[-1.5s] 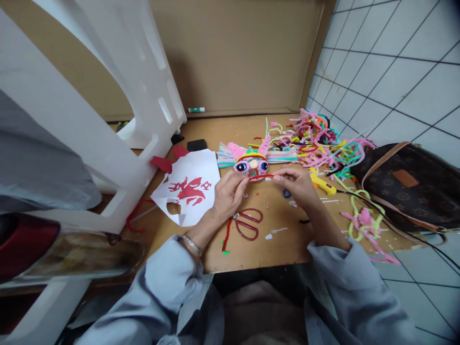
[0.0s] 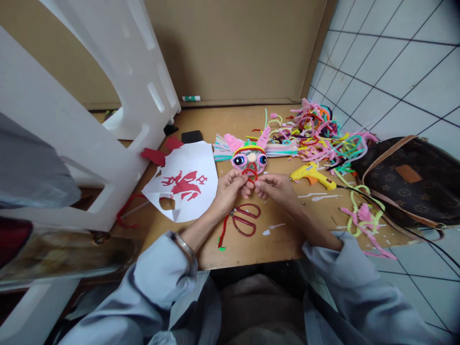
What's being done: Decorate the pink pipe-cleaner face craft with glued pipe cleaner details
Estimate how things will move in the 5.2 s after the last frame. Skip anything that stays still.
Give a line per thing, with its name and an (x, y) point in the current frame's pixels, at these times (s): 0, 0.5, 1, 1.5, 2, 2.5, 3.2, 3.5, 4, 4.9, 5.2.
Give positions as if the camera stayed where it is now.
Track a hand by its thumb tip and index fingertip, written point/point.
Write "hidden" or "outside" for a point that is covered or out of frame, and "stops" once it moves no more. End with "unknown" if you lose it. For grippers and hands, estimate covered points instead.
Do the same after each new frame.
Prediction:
short red pipe cleaner: (251, 172) (252, 175) (251, 178) (248, 176) (252, 178) (252, 179) (243, 185) (242, 177) (248, 174) (240, 169) (240, 169)
left hand: (251, 175)/(245, 180) (254, 176)/(245, 182) (259, 181)/(249, 183) (248, 179)/(245, 185) (252, 179)/(251, 184) (246, 181)/(246, 183) (241, 185)/(241, 187) (240, 179)/(240, 181) (240, 171)/(241, 173) (232, 167)/(234, 167) (232, 167)/(233, 169)
right hand: (251, 183)/(254, 186) (253, 184)/(255, 188) (256, 187)/(260, 193) (256, 182)/(254, 187) (256, 186)/(257, 191) (258, 181)/(257, 186) (247, 186)/(249, 192) (243, 178)/(244, 184) (253, 172)/(247, 171) (246, 170)/(246, 176) (247, 169)/(246, 175)

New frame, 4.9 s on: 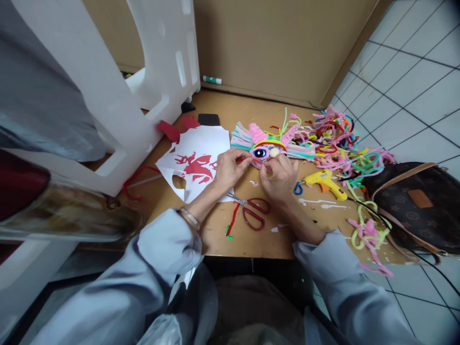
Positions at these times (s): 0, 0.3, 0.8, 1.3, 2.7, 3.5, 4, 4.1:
left hand: (252, 159)/(252, 159) (250, 159)/(250, 161) (251, 158)/(250, 159) (252, 158)/(251, 159) (255, 158)/(254, 159) (259, 165)/(260, 166) (261, 157)/(253, 164) (260, 158)/(253, 163)

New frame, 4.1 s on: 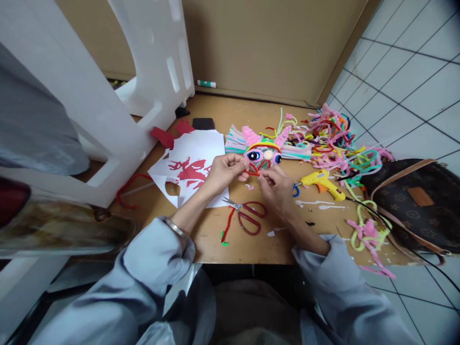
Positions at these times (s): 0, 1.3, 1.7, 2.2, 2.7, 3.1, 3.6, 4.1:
short red pipe cleaner: (254, 173) (243, 189) (253, 196) (257, 196) (251, 191) (249, 190) (247, 185) (247, 184)
left hand: (253, 162)/(246, 167) (250, 187)/(243, 183) (257, 201)/(248, 196) (261, 202)/(253, 194) (254, 194)/(248, 190) (255, 191)/(247, 187) (251, 187)/(245, 181) (247, 184)/(244, 181)
right hand: (260, 175)/(255, 177) (255, 184)/(255, 192) (264, 216)/(263, 217) (224, 236)/(222, 235) (222, 232)/(223, 233) (229, 232)/(223, 228) (249, 226)/(233, 228) (244, 195)/(246, 172)

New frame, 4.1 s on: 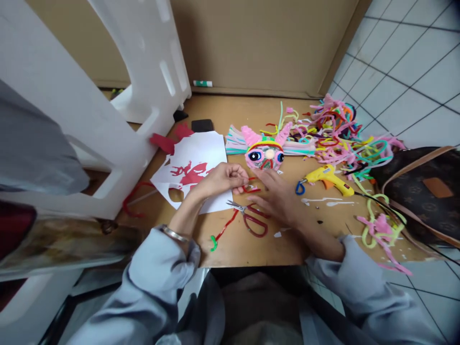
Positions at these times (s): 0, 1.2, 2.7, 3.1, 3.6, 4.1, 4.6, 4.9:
short red pipe cleaner: (249, 186) (256, 184) (255, 168) (255, 167) (256, 166) stops
left hand: (250, 187)/(247, 183) (252, 188)/(255, 186) (252, 167)/(249, 164) (252, 167)/(250, 168) stops
right hand: (248, 198)/(248, 174) (259, 184)/(264, 185) (263, 169)/(257, 171) (263, 169)/(258, 170) (262, 169)/(259, 170) (263, 170)/(259, 169) stops

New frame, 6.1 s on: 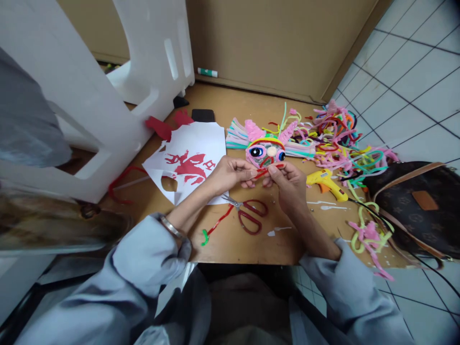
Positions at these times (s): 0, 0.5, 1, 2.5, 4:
short red pipe cleaner: (266, 170) (264, 172) (259, 170) (256, 161) (264, 166)
left hand: (263, 174)/(259, 177) (258, 176)/(254, 183) (255, 174)/(250, 182) (250, 161)/(248, 144) (269, 172)/(263, 169)
right hand: (268, 166)/(269, 170) (270, 164)/(271, 168) (264, 172)/(259, 170) (259, 163)/(259, 165) (267, 170)/(265, 171)

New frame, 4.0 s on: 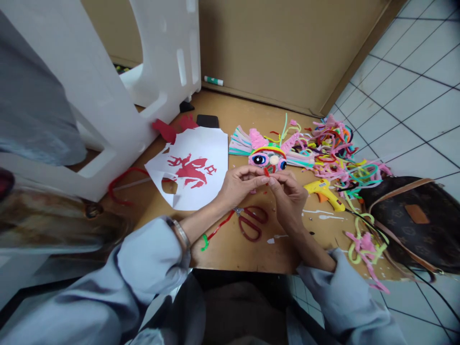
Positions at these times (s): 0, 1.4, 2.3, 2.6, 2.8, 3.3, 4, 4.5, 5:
short red pipe cleaner: (267, 173) (260, 172) (258, 171) (259, 171) (259, 172) (261, 174) (267, 172) (258, 170) (264, 170)
left hand: (271, 180)/(265, 177) (258, 173)/(259, 174) (252, 169)/(250, 175) (253, 168)/(251, 174) (254, 170)/(253, 174) (256, 168)/(255, 170) (268, 174)/(260, 172) (262, 170)/(253, 170) (267, 176)/(257, 179)
right hand: (269, 178)/(267, 179) (261, 175)/(261, 177) (266, 172)/(264, 175) (269, 172)/(265, 171) (267, 173)/(264, 172) (267, 176)/(265, 180) (264, 177)/(267, 180) (265, 178)/(266, 182) (269, 163)/(269, 166)

